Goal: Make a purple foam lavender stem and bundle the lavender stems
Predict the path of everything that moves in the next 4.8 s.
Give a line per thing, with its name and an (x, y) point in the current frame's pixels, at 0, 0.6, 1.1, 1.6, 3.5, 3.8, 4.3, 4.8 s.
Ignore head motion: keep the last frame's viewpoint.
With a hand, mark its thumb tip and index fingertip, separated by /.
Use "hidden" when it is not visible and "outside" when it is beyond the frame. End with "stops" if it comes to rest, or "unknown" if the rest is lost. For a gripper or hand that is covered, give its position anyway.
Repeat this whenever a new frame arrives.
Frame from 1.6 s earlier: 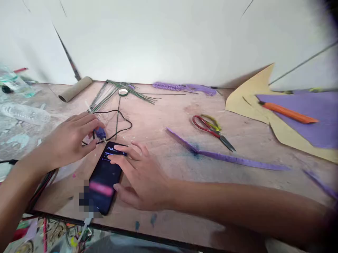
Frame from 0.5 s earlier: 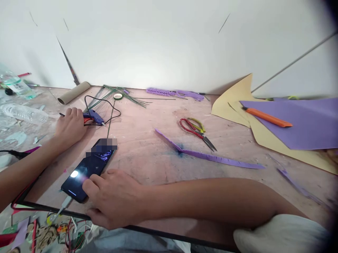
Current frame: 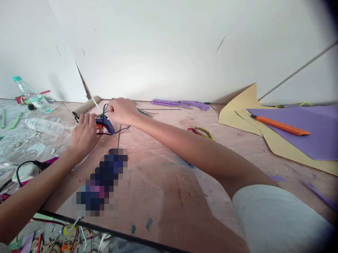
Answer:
blue hot glue gun: (104, 122) (107, 122) (169, 47) (279, 106) (236, 113) (213, 125) (185, 144) (139, 126)
left hand: (101, 127)/(97, 117) (97, 122)/(95, 113) (90, 121)/(86, 112) (88, 123)/(86, 127) (117, 161)/(123, 143) (153, 143)/(155, 136) (129, 150)/(139, 138) (144, 140)/(140, 132)
right hand: (109, 110)/(112, 114) (100, 124)/(96, 117) (161, 54)/(168, 46) (249, 118)/(250, 95) (220, 139)/(209, 133) (207, 147)/(222, 117) (188, 167)/(184, 146) (140, 161)/(131, 140)

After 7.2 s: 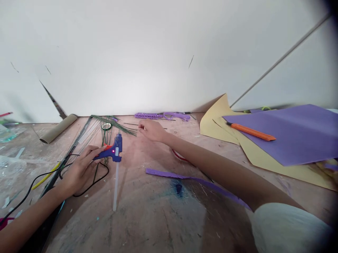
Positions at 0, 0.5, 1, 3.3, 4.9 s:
blue hot glue gun: (115, 150) (124, 154) (117, 156) (117, 157) hidden
green floral wire stem: (143, 126) (147, 126) (162, 130) (115, 231) (154, 236)
left hand: (100, 158)/(109, 148) (108, 166)/(111, 155) (96, 164)/(102, 154) (136, 211)/(121, 229) unknown
right hand: (141, 132)/(142, 127) (151, 128)/(152, 123) (164, 133)/(165, 135) (148, 210)/(135, 196) (151, 203)/(143, 206)

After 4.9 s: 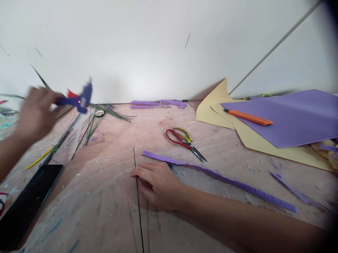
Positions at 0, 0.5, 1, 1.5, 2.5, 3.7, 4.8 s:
blue hot glue gun: hidden (97, 134) (99, 133) (82, 141) hidden (76, 134) (69, 137)
green floral wire stem: (139, 204) (138, 203) (138, 205) (138, 200) (138, 205) (137, 203) (103, 212)
right hand: (140, 179)/(132, 181) (139, 179)/(130, 179) (140, 177)/(132, 177) (139, 178)/(132, 179) (139, 177)/(130, 176) (140, 177)/(127, 166) (138, 170)/(134, 163)

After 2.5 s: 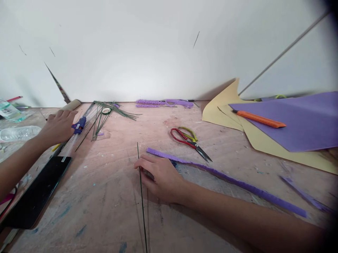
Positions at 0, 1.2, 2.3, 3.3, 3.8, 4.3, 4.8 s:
blue hot glue gun: hidden (84, 130) (78, 132) stops
long purple foam strip: (222, 176) (222, 176) (222, 176) (222, 176) (155, 161) (151, 160) (193, 177)
green floral wire stem: (142, 198) (141, 197) (110, 202) (101, 191) (107, 180) (120, 185) (121, 186)
right hand: (144, 172)/(135, 170) (144, 172)/(132, 161) (143, 165)/(139, 158) (145, 158)/(143, 155) (147, 160)/(152, 160) (136, 156)/(146, 158) (142, 156)/(138, 157)

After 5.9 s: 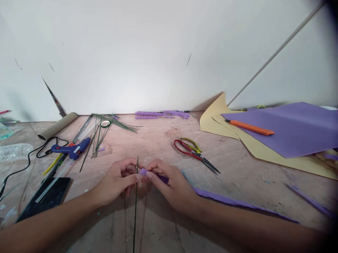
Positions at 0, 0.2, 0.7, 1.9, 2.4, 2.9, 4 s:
blue hot glue gun: (75, 149) (75, 149) (59, 150) (152, 105) (203, 103) (266, 100) (243, 91)
long purple foam strip: (217, 197) (215, 198) (162, 189) (195, 224) (196, 203) (215, 219) (205, 217)
green floral wire stem: (136, 207) (134, 210) (130, 224) (120, 233) (117, 201) (114, 214) (87, 226)
left hand: (145, 176)/(142, 172) (146, 173)/(137, 175) (140, 172)/(133, 180) (132, 184)/(125, 193) (128, 157)/(127, 162) (145, 175)/(138, 185) (142, 176)/(137, 182)
right hand: (145, 173)/(145, 179) (141, 171)/(143, 174) (65, 157)/(67, 153) (155, 119)/(147, 115) unknown

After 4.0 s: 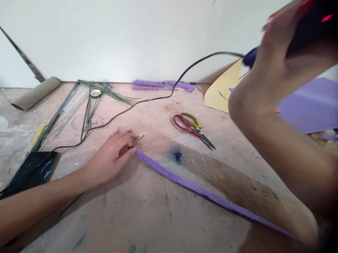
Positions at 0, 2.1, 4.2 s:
blue hot glue gun: (306, 32) (201, 135) (196, 138)
long purple foam strip: (203, 193) (127, 167) (139, 220)
green floral wire stem: (79, 196) (105, 189) (105, 189)
left hand: (137, 150)/(132, 155) (157, 121)/(146, 147) (139, 198)/(146, 173)
right hand: (258, 32)/(253, 20) (180, 136)/(182, 139) (178, 140)/(182, 138)

